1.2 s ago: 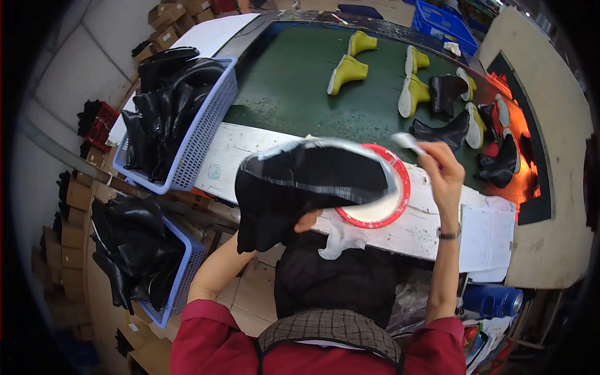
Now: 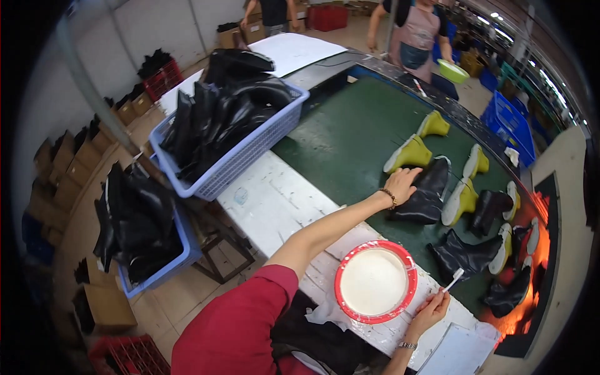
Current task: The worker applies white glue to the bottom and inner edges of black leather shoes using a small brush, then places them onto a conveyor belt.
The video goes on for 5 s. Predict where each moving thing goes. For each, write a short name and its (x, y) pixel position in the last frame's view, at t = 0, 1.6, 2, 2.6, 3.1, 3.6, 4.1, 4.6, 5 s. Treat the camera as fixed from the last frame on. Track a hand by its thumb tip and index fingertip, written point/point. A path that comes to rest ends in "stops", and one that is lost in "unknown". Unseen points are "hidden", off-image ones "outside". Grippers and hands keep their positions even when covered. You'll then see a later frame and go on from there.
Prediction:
small white and purple glue brush: (452, 282) (391, 313) (403, 297) (379, 298) (384, 290) (401, 303) (404, 308) (385, 299) (402, 294)
black leather boot upper: (425, 195) (436, 208) stops
black leather boot upper: hidden (305, 240) (304, 283) (330, 284) (306, 298) (310, 233) (308, 215) (359, 258) (375, 253)
left hand: (415, 188)/(419, 168) (319, 243)/(324, 198) (320, 275)/(323, 264) (342, 261)/(345, 251) (320, 294)/(330, 283) (310, 250)/(312, 195) (272, 236)/(298, 212) (313, 277)/(337, 265) (331, 273)/(354, 257)
right hand: (443, 293)/(438, 288) (400, 322)/(405, 318) (413, 309)/(418, 303) (386, 310)/(394, 304) (399, 297)/(403, 289) (407, 312)/(412, 309) (409, 320)/(413, 317) (393, 309)/(398, 304) (405, 304)/(414, 297)

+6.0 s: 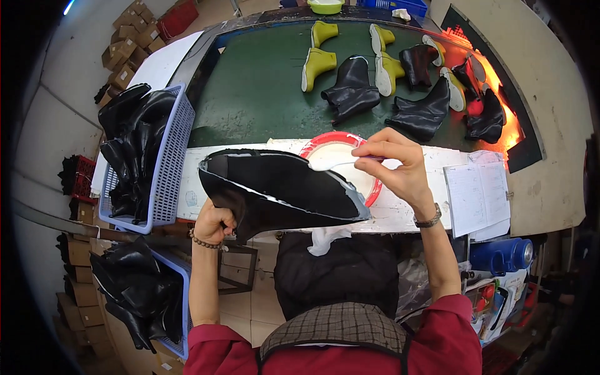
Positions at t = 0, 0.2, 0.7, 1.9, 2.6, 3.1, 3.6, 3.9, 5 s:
small white and purple glue brush: (341, 161) (359, 168) (336, 161) (381, 177) (375, 189) (375, 189) (376, 182) (382, 177) (387, 176)
black leather boot upper: (352, 91) (352, 91) (352, 91) (352, 91) (352, 91) (361, 108) (369, 89) stops
black leather boot upper: (277, 190) (263, 182) (303, 205) (304, 63) (357, 37) stops
left hand: (227, 220)/(233, 206) (222, 218)/(224, 209) (255, 226)/(274, 198) (288, 102)/(305, 94) (340, 52)/(334, 41) (366, 85)/(365, 68) (344, 70)/(350, 59) (254, 138)/(250, 125) (321, 103)/(314, 78)
right hand: (364, 162)/(363, 150) (374, 171)/(375, 162) (356, 158)/(355, 148) (394, 170)/(395, 174) (384, 180)/(389, 179) (383, 181)/(388, 180) (386, 173)/(390, 176) (392, 170)/(392, 173) (401, 166)/(395, 175)

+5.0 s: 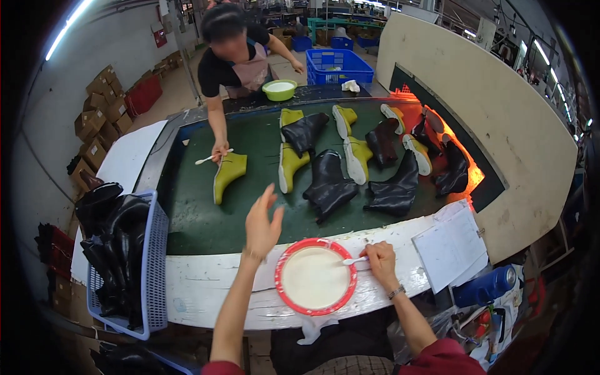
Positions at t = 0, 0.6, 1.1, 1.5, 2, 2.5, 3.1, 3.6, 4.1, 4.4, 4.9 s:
small white and purple glue brush: (357, 260) (348, 265) (355, 258) (362, 250) (365, 254) (357, 262) (354, 258) (352, 261) (349, 256) (343, 272) (313, 281)
black leather boot upper: (328, 186) (330, 191) (340, 187) stops
black leather boot upper: (97, 203) (97, 203) (97, 203) (97, 203) (96, 209) (93, 206) (107, 208) (189, 264) (222, 296) (222, 291) (271, 333)
left hand: (283, 211)/(273, 187) (323, 169)/(321, 154) (300, 162)/(303, 141) (237, 304)/(234, 290) (104, 223)/(95, 199) (98, 214)/(98, 208) (85, 211)/(81, 200) (210, 278)/(219, 270) (275, 313)/(273, 294) (231, 286)/(206, 253) (270, 317)/(267, 307)
right hand: (368, 248)/(364, 256) (357, 252)/(359, 257) (363, 247)/(363, 255) (370, 240)/(367, 250) (372, 242)/(369, 253) (367, 248)/(366, 258) (365, 246)/(362, 255) (361, 250)/(363, 257) (365, 257)/(364, 254) (355, 270)/(355, 266) (335, 271)/(332, 262)

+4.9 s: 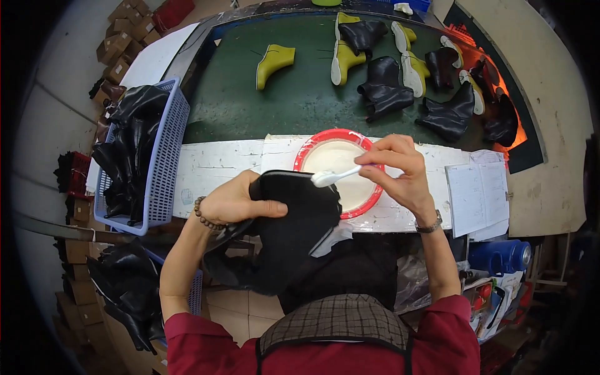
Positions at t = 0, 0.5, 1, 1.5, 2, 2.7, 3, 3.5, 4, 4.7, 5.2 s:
small white and purple glue brush: (341, 174) (341, 172) (323, 154) (271, 184) (376, 169) (374, 167) (374, 134) (391, 103) (376, 121) (369, 130) (348, 193)
black leather boot upper: (278, 228) (275, 187) (242, 167) (267, 140) (254, 155) (299, 159) (333, 188) (339, 179) (299, 163) (306, 133) (237, 107)
left hand: (282, 207)/(282, 198) (262, 162)/(262, 165) (230, 151)/(227, 143) (266, 185)/(237, 137) (274, 211)/(232, 159) (296, 217)/(267, 155) (307, 245)/(306, 183) (308, 234)/(321, 179) (297, 225)/(270, 157) (298, 196)/(274, 144) (273, 162)/(242, 140)
right hand: (368, 168)/(368, 156) (354, 178)/(355, 167) (287, 183)/(293, 172) (271, 197)/(275, 189) (383, 178)/(389, 158) (385, 178)/(385, 164) (385, 147)/(385, 132) (370, 142)/(391, 100) (389, 140)/(392, 119) (385, 146)/(387, 134) (369, 195)/(369, 181)

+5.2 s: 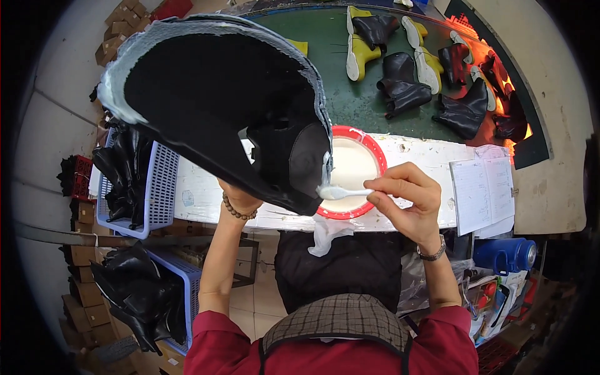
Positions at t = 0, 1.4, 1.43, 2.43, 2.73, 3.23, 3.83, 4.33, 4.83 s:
small white and purple glue brush: (349, 193) (331, 145) (330, 145) (393, 164) (408, 170) (408, 170) (408, 170) (397, 169) (389, 157)
black leather boot upper: (230, 108) (276, 205) (279, 204) (273, 103) (318, 72) (338, 82) stops
black leather boot upper: (137, 106) (137, 106) (137, 106) (137, 106) (137, 106) (137, 106) (141, 104) (129, 76) (236, 171)
left hand: (271, 163)/(237, 142) (216, 236)/(246, 187) (217, 236)/(249, 188) (260, 124)/(261, 95) (326, 99)/(321, 64) (230, 98)/(226, 76) (125, 120)/(106, 120) (99, 113)/(83, 110) (227, 214)/(230, 214)
right hand: (371, 196)/(370, 182) (356, 150)/(354, 140) (354, 149)/(352, 139) (402, 165)/(400, 161) (440, 151)/(441, 142) (431, 159)/(443, 141) (439, 169)/(439, 185) (409, 177)/(407, 166) (406, 168)/(407, 160)

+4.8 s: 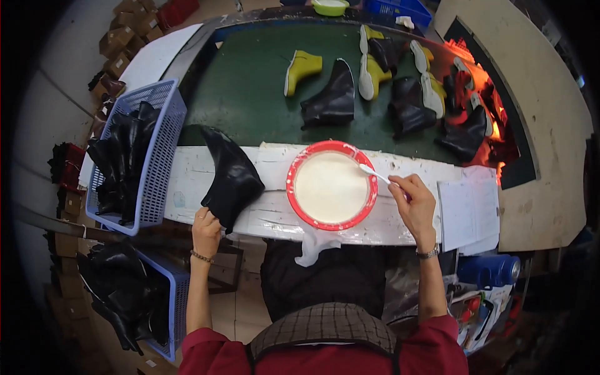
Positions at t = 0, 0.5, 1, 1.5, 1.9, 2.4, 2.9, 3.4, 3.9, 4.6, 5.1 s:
small white and purple glue brush: (378, 175) (362, 202) (379, 182) (321, 180) (337, 180) (368, 195) (337, 193) (354, 162) (331, 212) (333, 177) (333, 174)
black leather boot upper: (230, 178) (237, 178) (230, 185) (255, 215) (237, 176) (244, 176) (270, 164) (297, 163) (292, 135) (269, 212) (285, 221)
left hand: (218, 219)/(221, 219) (239, 157)/(197, 136) (223, 173)/(220, 160) (245, 204)/(245, 180) (229, 163)/(218, 138) (238, 221)/(223, 172) (257, 214)/(240, 178) (283, 215)/(254, 183) (276, 179)/(257, 156) (234, 237)/(233, 196) (244, 239)/(248, 192)
right hand: (393, 186)/(394, 179) (379, 206)/(381, 201) (391, 194)/(392, 188) (334, 185)/(335, 176) (350, 189)/(353, 179) (380, 197)/(384, 195) (354, 196)/(354, 189) (368, 175)/(372, 163) (348, 219)/(349, 210) (354, 183)/(359, 172) (354, 177)/(355, 171)

